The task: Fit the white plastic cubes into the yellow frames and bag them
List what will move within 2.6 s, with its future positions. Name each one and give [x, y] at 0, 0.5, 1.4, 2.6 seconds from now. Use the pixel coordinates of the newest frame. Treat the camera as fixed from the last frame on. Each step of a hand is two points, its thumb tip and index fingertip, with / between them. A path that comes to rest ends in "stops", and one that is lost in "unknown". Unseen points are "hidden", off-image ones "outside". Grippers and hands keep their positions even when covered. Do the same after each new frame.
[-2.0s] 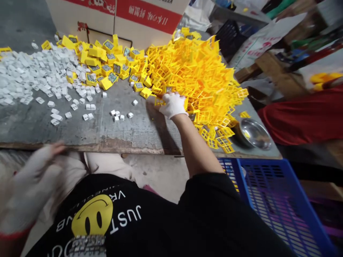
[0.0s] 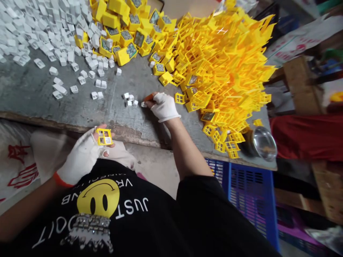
yellow four-slot frame: [105, 136] [104, 150] [97, 143] [88, 139]
white plastic cube: [108, 141] [112, 151] [108, 144] [103, 137]
white plastic cube: [144, 104] [108, 143] [100, 143] [98, 141]
white plastic cube: [129, 104] [129, 104] [124, 122] [97, 131]
white plastic cube: [135, 103] [135, 103] [135, 103] [124, 115]
left hand: [101, 131]/[105, 127] [112, 143]/[113, 145] [103, 135]/[109, 135] [94, 135]/[96, 124]
right hand: [145, 104]/[143, 104] [107, 136]/[107, 138] [126, 128]/[126, 120] [121, 117]/[123, 115]

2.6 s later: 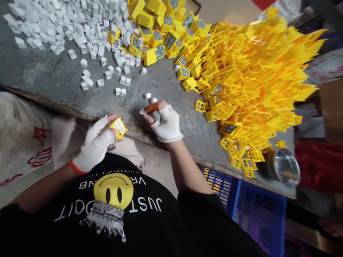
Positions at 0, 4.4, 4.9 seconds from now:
yellow four-slot frame: [200, 106] [170, 106] [122, 136]
white plastic cube: hidden [154, 103] [146, 114]
left hand: [115, 126]/[116, 116] [128, 135]/[128, 127] [119, 136]/[123, 126]
right hand: [140, 114]/[141, 111] [158, 117]/[163, 100] [153, 107]/[152, 101]

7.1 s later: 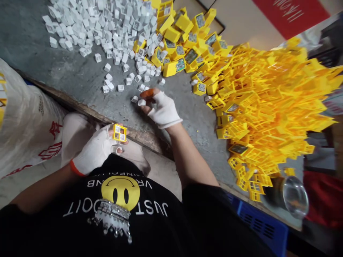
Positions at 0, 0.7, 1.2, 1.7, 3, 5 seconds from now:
white plastic cube: [117, 136] [121, 139] [116, 126] hidden [123, 134] hidden
white plastic cube: [141, 103] [126, 134] [111, 126] hidden [129, 127] hidden
white plastic cube: [135, 99] [135, 99] [133, 104] [123, 125] [123, 127] hidden
left hand: [117, 130]/[120, 127] [120, 133]/[124, 130] [111, 128]/[113, 121] [121, 136]/[115, 122] [123, 129]/[125, 121] unknown
right hand: [138, 106]/[137, 100] [138, 129]/[134, 122] [130, 108]/[130, 105] [119, 138]/[120, 137] [156, 118]/[163, 103] unknown

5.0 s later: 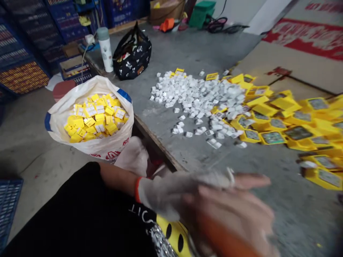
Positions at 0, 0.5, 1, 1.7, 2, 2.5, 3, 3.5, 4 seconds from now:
yellow four-slot frame: hidden hidden hidden [188, 163] [179, 157] [192, 161] [181, 157] [175, 149] [166, 146]
white plastic cube: hidden hidden [232, 140] [232, 140] [225, 141] [210, 164] [184, 161] [177, 152] [168, 149]
white plastic cube: hidden hidden hidden hidden hidden hidden hidden [184, 152] [163, 148]

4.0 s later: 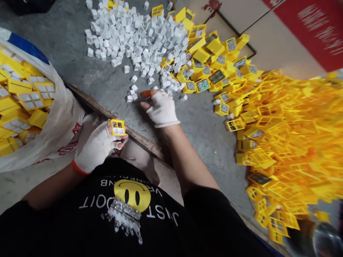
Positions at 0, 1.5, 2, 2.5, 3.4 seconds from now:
yellow four-slot frame: [117, 128] [115, 131] [128, 146] [137, 142] [146, 135]
white plastic cube: [121, 131] [117, 136] hidden hidden [151, 140]
white plastic cube: [115, 131] [111, 133] hidden hidden [142, 136]
white plastic cube: hidden [126, 103] [130, 143] [136, 138] [144, 130]
yellow plastic housing: [222, 109] [222, 109] [222, 109] [222, 109] [203, 108]
left hand: [114, 125]/[118, 125] [110, 125]/[117, 129] [128, 140]/[130, 141] [137, 150]/[143, 144] [148, 134]/[146, 129]
right hand: [139, 106]/[138, 100] [124, 102]/[128, 103] [126, 135]/[126, 137] [139, 134]/[136, 131] [200, 113]/[204, 101]

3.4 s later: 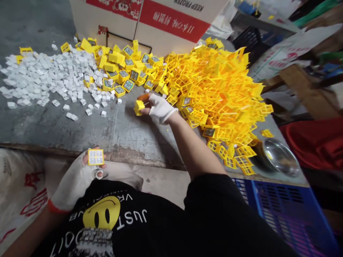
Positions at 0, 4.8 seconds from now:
right hand: [139, 112]/[137, 102] [148, 118]/[150, 119]

